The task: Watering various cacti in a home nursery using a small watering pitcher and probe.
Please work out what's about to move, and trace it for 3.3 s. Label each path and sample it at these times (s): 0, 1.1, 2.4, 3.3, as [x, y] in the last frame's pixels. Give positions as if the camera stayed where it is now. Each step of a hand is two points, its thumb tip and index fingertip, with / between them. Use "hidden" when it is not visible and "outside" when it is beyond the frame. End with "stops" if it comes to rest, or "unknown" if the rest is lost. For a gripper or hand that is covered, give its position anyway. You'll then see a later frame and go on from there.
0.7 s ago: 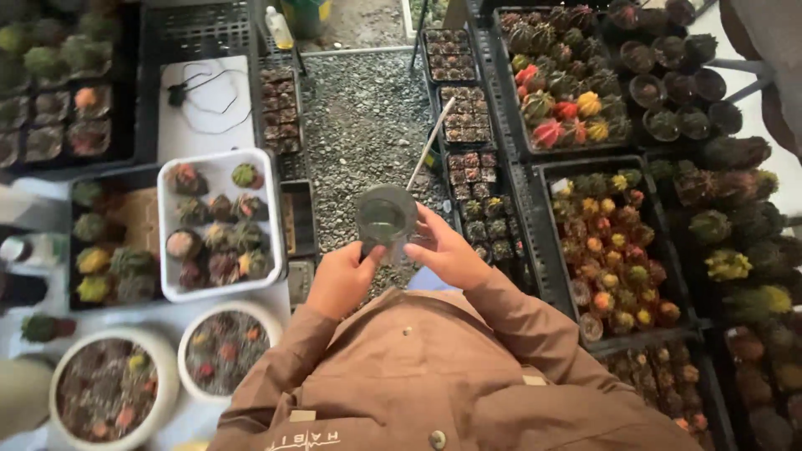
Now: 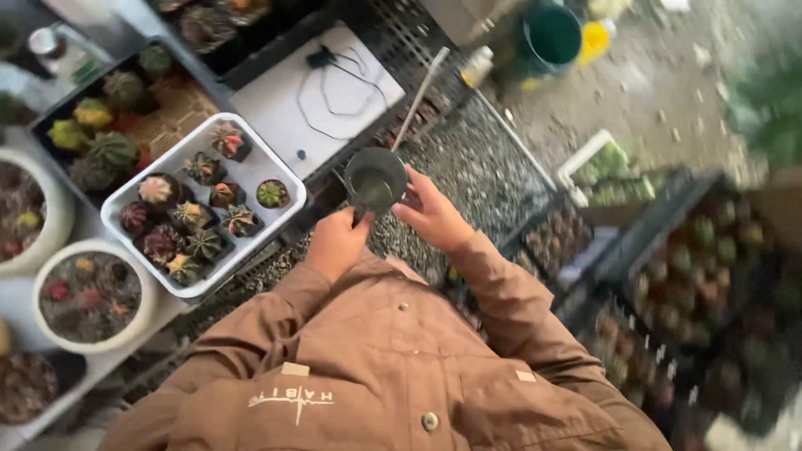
small gray watering pitcher with long spout: [375, 180] [332, 90] [394, 34] [394, 34]
left hand: [375, 216]/[365, 220] [342, 123]/[324, 127] [238, 35]/outside [379, 14]/[324, 18]
right hand: [397, 210]/[402, 167] [375, 108]/[355, 81] outside outside

